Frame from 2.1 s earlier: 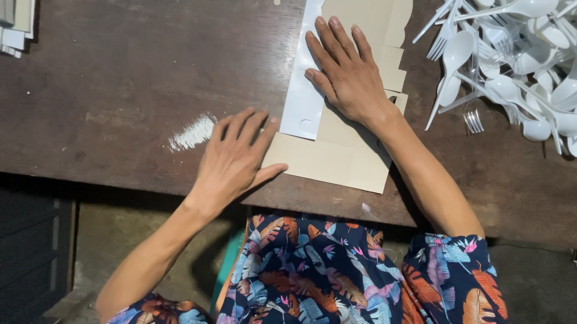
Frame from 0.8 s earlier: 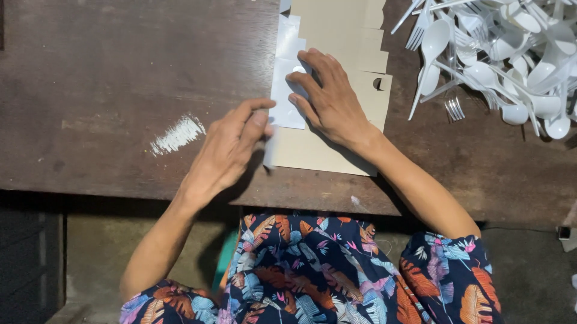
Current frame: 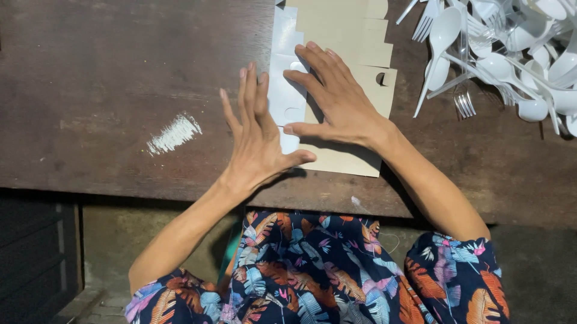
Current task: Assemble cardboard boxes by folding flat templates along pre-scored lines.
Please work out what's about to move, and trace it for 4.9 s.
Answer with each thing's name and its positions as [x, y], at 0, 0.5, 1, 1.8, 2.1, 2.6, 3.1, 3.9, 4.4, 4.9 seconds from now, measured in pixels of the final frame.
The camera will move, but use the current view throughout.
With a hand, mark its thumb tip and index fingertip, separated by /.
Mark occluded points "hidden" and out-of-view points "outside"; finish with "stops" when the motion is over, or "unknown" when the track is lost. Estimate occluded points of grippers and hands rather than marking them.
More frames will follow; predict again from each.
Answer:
beige and white cardboard box template: [335, 47] [335, 51] [334, 54] [333, 53] [332, 59] [338, 88] [328, 89] stops
left hand: [316, 159]/[266, 77] [278, 125]/[280, 87] [272, 148]/[278, 83] [271, 166]/[278, 79] [276, 111]/[264, 45] [379, 20]/outside [382, 37]/outside [355, 14]/outside stops
right hand: [287, 131]/[286, 74] [279, 132]/[283, 71] [275, 145]/[284, 72] [277, 148]/[284, 73] [281, 159]/[284, 83] [350, 74]/[349, 63] outside outside outside [371, 17]/outside

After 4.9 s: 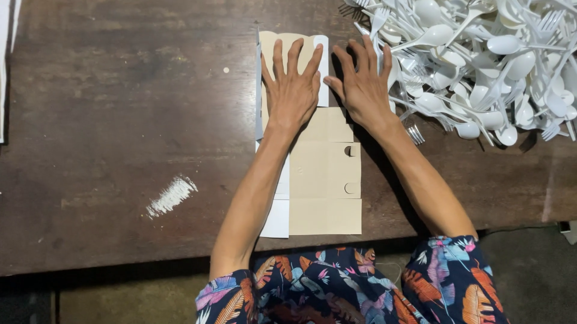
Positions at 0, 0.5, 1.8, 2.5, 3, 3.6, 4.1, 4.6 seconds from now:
beige and white cardboard box template: [305, 137] [305, 137] [306, 137] [307, 135] [299, 134] [294, 137] stops
left hand: [316, 75]/[321, 46] [317, 74]/[321, 45] [316, 74]/[320, 47] [327, 74]/[328, 48] [327, 117]/[312, 115] [307, 123]/[311, 98] [305, 124]/[312, 99] [308, 120]/[310, 90]
right hand: [327, 78]/[337, 49] [333, 43]/[352, 9] [327, 39]/[343, 3] [337, 119]/[341, 105] [329, 109]/[336, 103] [324, 106]/[330, 89] [314, 138]/[325, 100] [316, 100]/[330, 62]

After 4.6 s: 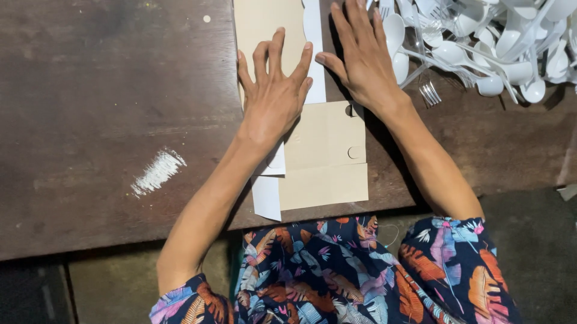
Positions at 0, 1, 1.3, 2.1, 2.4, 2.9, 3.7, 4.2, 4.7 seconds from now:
beige and white cardboard box template: [291, 97] [290, 89] [292, 88] [280, 86] stops
left hand: [309, 79]/[311, 42] [321, 149]/[310, 89] [337, 151]/[325, 89] [308, 128]/[302, 89] [309, 114]/[296, 87] [307, 105]/[303, 76] [305, 111]/[307, 69] [307, 111]/[308, 68] [320, 137]/[308, 69]
right hand: [318, 54]/[335, 4] [342, 131]/[350, 94] [342, 125]/[344, 98] [319, 105]/[323, 88] [318, 107]/[323, 94] [316, 106]/[316, 90] [313, 90]/[319, 74] [317, 131]/[322, 85] [316, 93]/[326, 47]

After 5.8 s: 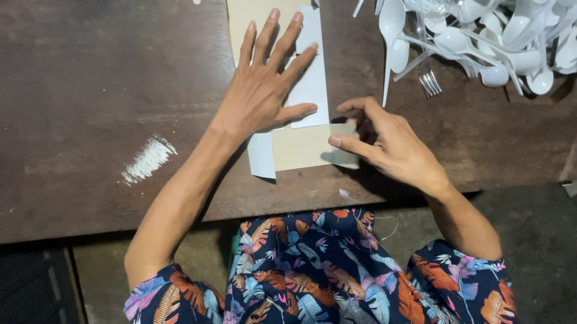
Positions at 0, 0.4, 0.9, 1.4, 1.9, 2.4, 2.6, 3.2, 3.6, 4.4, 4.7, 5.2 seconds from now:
beige and white cardboard box template: [281, 52] [281, 51] [284, 53] [282, 54] [285, 56] [294, 56] [294, 56] [287, 59] [287, 59] [293, 45] [292, 40] [278, 34]
left hand: [322, 107]/[318, 45] [314, 143]/[314, 61] [312, 144]/[321, 54] [310, 146]/[320, 56] [310, 153]/[324, 60] [312, 135]/[324, 52] [283, 100]/[275, 51] [257, 109]/[233, 81] [311, 205]/[288, 204] [345, 115]/[332, 107] [336, 104]/[330, 96] [341, 106]/[339, 90]
right hand: [337, 141]/[337, 113] [319, 150]/[322, 142] [315, 113]/[325, 66] [319, 162]/[323, 107] [315, 150]/[323, 96] [324, 190]/[325, 113] [323, 155]/[336, 81] [334, 108]/[344, 55] [348, 108]/[354, 66] [347, 113]/[354, 68] [345, 120]/[349, 73] [354, 113]/[357, 78]

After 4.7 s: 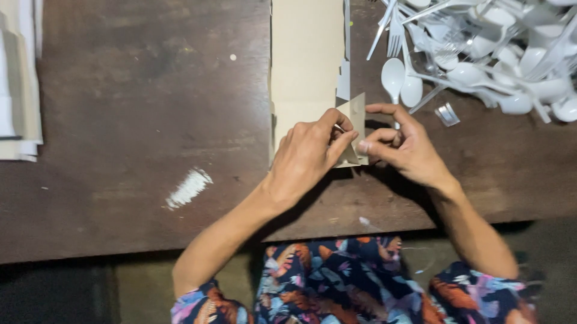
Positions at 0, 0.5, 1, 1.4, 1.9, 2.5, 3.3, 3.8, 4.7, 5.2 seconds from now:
beige and white cardboard box template: [311, 86] [299, 81] [301, 84] [297, 83] [297, 78] [295, 82] [292, 85] [288, 87] [281, 82] [282, 82]
left hand: [352, 138]/[346, 131] [357, 139]/[355, 124] [355, 137]/[354, 123] [352, 140]/[357, 127] [352, 143]/[356, 123] [350, 144]/[354, 122] [338, 141]/[341, 117] [267, 137]/[259, 146] [257, 142]/[262, 156] [263, 140]/[266, 156]
right hand: [363, 150]/[366, 107] [372, 143]/[374, 110] [371, 140]/[375, 117] [364, 136]/[372, 116] [365, 136]/[372, 121] [369, 138]/[367, 125] [371, 126]/[371, 110] [273, 140]/[278, 120] [277, 144]/[266, 114] [279, 143]/[272, 111]

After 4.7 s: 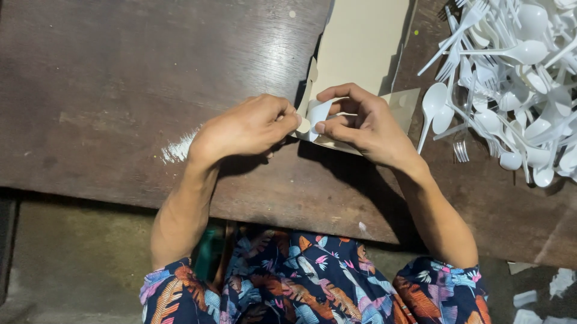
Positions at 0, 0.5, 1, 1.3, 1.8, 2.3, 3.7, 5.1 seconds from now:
left hand: [298, 122]/[292, 137] [304, 123]/[294, 138] [307, 123]/[287, 136] [309, 123]/[292, 134] [317, 133]/[299, 118] [314, 137]/[298, 120] [399, 93]/[399, 86] [377, 103]/[375, 97]
right hand: [320, 131]/[317, 96] [323, 131]/[322, 94] [319, 137]/[315, 96] [315, 133]/[313, 94] [314, 133]/[312, 95] [314, 132]/[312, 93] [404, 84]/[394, 94] [400, 103]/[393, 97]

